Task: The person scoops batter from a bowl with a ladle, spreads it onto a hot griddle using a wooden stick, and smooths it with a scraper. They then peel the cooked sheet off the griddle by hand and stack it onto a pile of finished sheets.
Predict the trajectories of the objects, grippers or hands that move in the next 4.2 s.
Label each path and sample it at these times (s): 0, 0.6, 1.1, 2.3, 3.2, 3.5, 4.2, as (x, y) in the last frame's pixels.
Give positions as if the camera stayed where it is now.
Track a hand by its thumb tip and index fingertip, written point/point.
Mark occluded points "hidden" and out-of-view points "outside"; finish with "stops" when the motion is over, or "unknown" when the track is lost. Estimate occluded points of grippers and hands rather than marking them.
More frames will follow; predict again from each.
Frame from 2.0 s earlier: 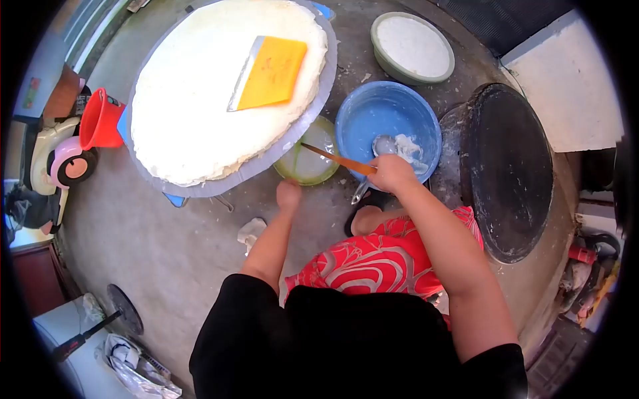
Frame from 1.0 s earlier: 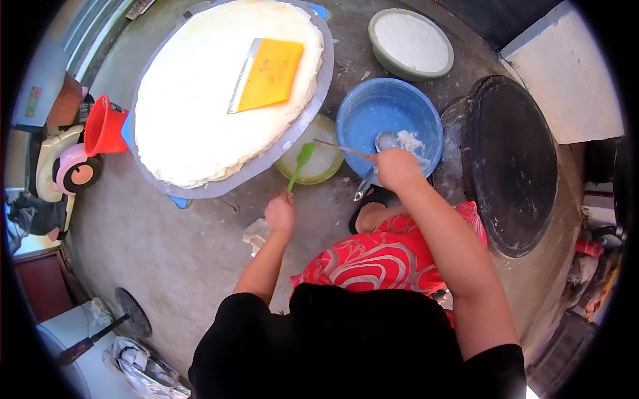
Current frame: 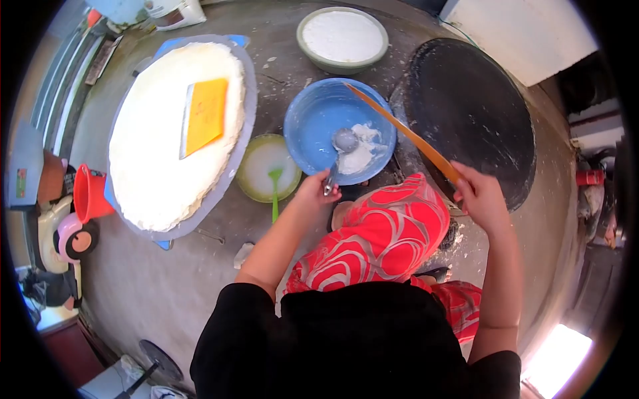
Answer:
long wooden spreading stick: (411, 136) (407, 177) (409, 178) (404, 176) stops
metal ladle: (336, 162) (350, 127) (353, 155) (348, 156) (353, 174) (348, 165) (352, 161)
left hand: (326, 170)/(333, 177) (336, 148)/(331, 147) (325, 174)/(320, 176) (327, 178)/(321, 182) (337, 177)/(340, 186) (327, 179)/(321, 180) (337, 175)/(333, 178)
right hand: (462, 183)/(454, 166) (440, 243)/(439, 232) stops

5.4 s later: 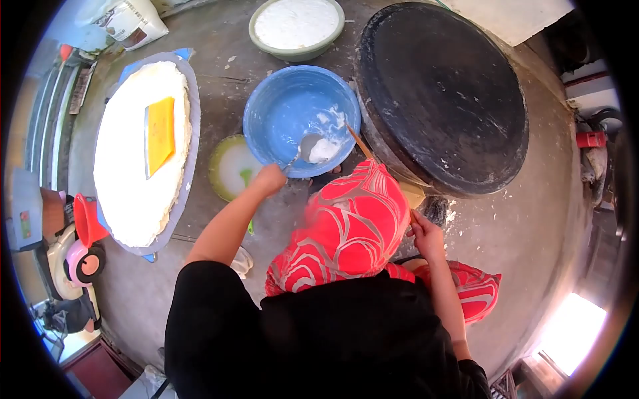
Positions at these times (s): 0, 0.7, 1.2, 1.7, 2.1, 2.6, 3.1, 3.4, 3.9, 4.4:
long wooden spreading stick: (369, 156) (395, 155) (440, 136) (443, 97) (445, 100) (437, 82) (442, 69) (451, 68) (435, 56) (470, 65)
metal ladle: (296, 159) (291, 141) (362, 53) (387, 57) (387, 52) (407, 1) (328, 93) (314, 125) stops
left hand: (279, 177)/(274, 181) (275, 163)/(288, 168) (350, 76)/(358, 79) (389, 81)/(390, 78) (387, 74)/(388, 74) (391, 12)/(419, 11) (311, 118)/(332, 114) (299, 144)/(316, 140) stops
right hand: (416, 226)/(414, 213) (426, 224)/(421, 216) (452, 208)/(459, 189) (460, 152)/(463, 128) (463, 152)/(466, 130) (464, 135)/(459, 110) (457, 110)/(456, 91) (459, 107)/(461, 89) (452, 100)/(453, 80) (475, 97)/(479, 82)

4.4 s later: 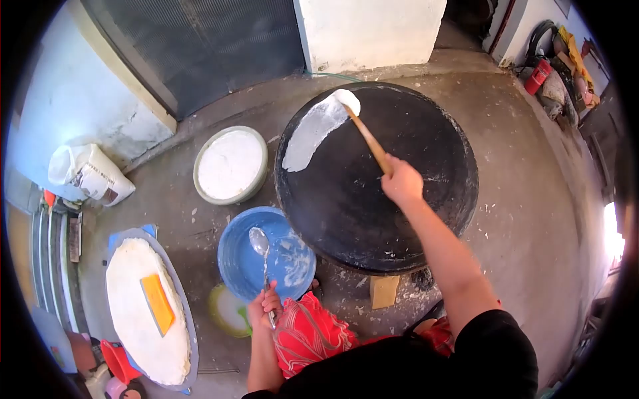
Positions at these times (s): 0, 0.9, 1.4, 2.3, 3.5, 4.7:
long wooden spreading stick: (373, 145) (382, 126) (410, 141) (405, 135) (451, 150) (393, 169)
metal ladle: (266, 271) (268, 271) (263, 270) (265, 266) (255, 278) (252, 279)
left hand: (262, 289)/(273, 283) (262, 288)/(273, 283) (260, 287)/(272, 281) (259, 286)/(271, 281) (249, 297)/(266, 287) (246, 295)/(262, 287)
right hand: (391, 174)/(390, 155) (396, 160)/(397, 140) (417, 182)/(423, 158) (408, 172)/(416, 155) (456, 168)/(451, 161) (409, 192)/(406, 183)

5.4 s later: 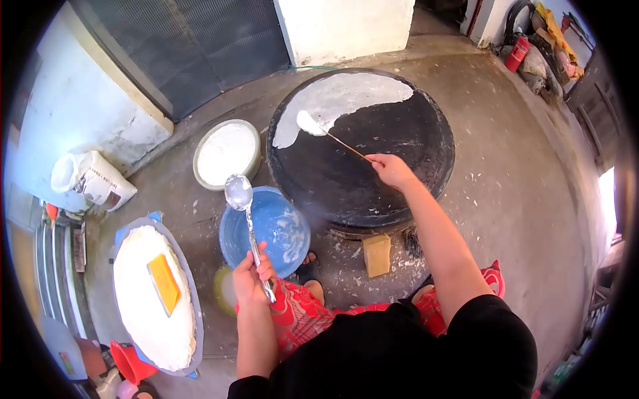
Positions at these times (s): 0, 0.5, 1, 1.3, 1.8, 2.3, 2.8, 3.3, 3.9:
long wooden spreading stick: (351, 150) (353, 150) (344, 180) (352, 227) (282, 180) (300, 198) (300, 216) (322, 212) (348, 224)
metal ladle: (252, 234) (248, 237) (245, 241) (240, 244) (229, 248) (224, 252) (225, 253) (230, 253) (236, 252)
left hand: (247, 252)/(262, 244) (245, 252)/(260, 244) (241, 255)/(256, 247) (236, 257)/(250, 250) (227, 262)/(240, 255) (223, 266)/(236, 258) (223, 264)/(236, 258) (227, 263)/(239, 257) (232, 258)/(246, 254)
right hand: (374, 164)/(368, 157) (379, 167)/(374, 160) (370, 200)/(365, 194) (374, 258)/(372, 243) (287, 218)/(292, 188) (298, 243)/(311, 214) (301, 262)/(311, 234) (323, 261)/(332, 230) (363, 273)/(368, 243)

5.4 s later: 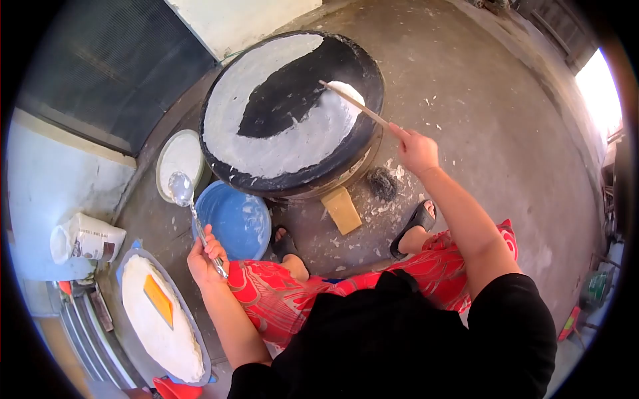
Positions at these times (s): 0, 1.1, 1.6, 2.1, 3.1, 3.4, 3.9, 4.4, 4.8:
long wooden spreading stick: (373, 116) (377, 69) (363, 47) (364, 56) (308, 78) (308, 81) (282, 105) (274, 128) (270, 153)
metal ladle: (199, 226) (207, 212) (208, 207) (208, 210) (200, 224) (199, 228) stops
left hand: (196, 236)/(208, 225) (206, 224)/(217, 212) (205, 220)/(215, 208) (205, 225)/(216, 213) (199, 238)/(208, 227) stops
right hand: (404, 146)/(391, 129) (408, 84)/(393, 77) (390, 58)/(374, 47) (383, 69)/(377, 64) (323, 91)/(318, 87) (328, 99)/(324, 95) (307, 109)/(303, 104) (306, 124)/(299, 123) (303, 168)/(286, 154)

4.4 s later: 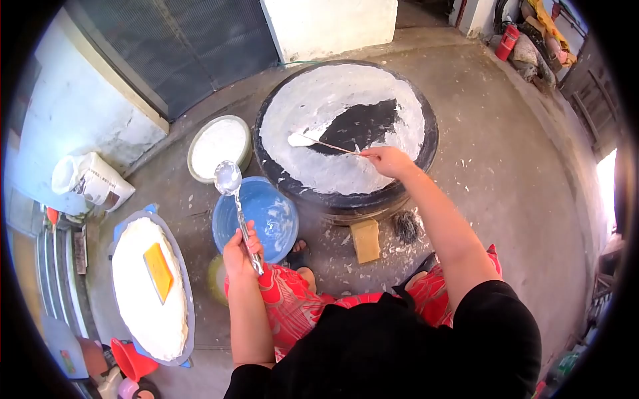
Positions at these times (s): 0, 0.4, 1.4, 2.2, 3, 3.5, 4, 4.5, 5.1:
long wooden spreading stick: (341, 150) (332, 171) (386, 142) (410, 150) (401, 153) (383, 159) (361, 187) (363, 184) (418, 165)
right hand: (372, 156)/(365, 152) (357, 193)/(346, 176) (397, 176)/(396, 157) (421, 176)/(421, 164) (414, 177)/(409, 169) (401, 181)/(396, 174) (376, 212)/(367, 191) (383, 218)/(375, 198) (426, 206)/(428, 186)

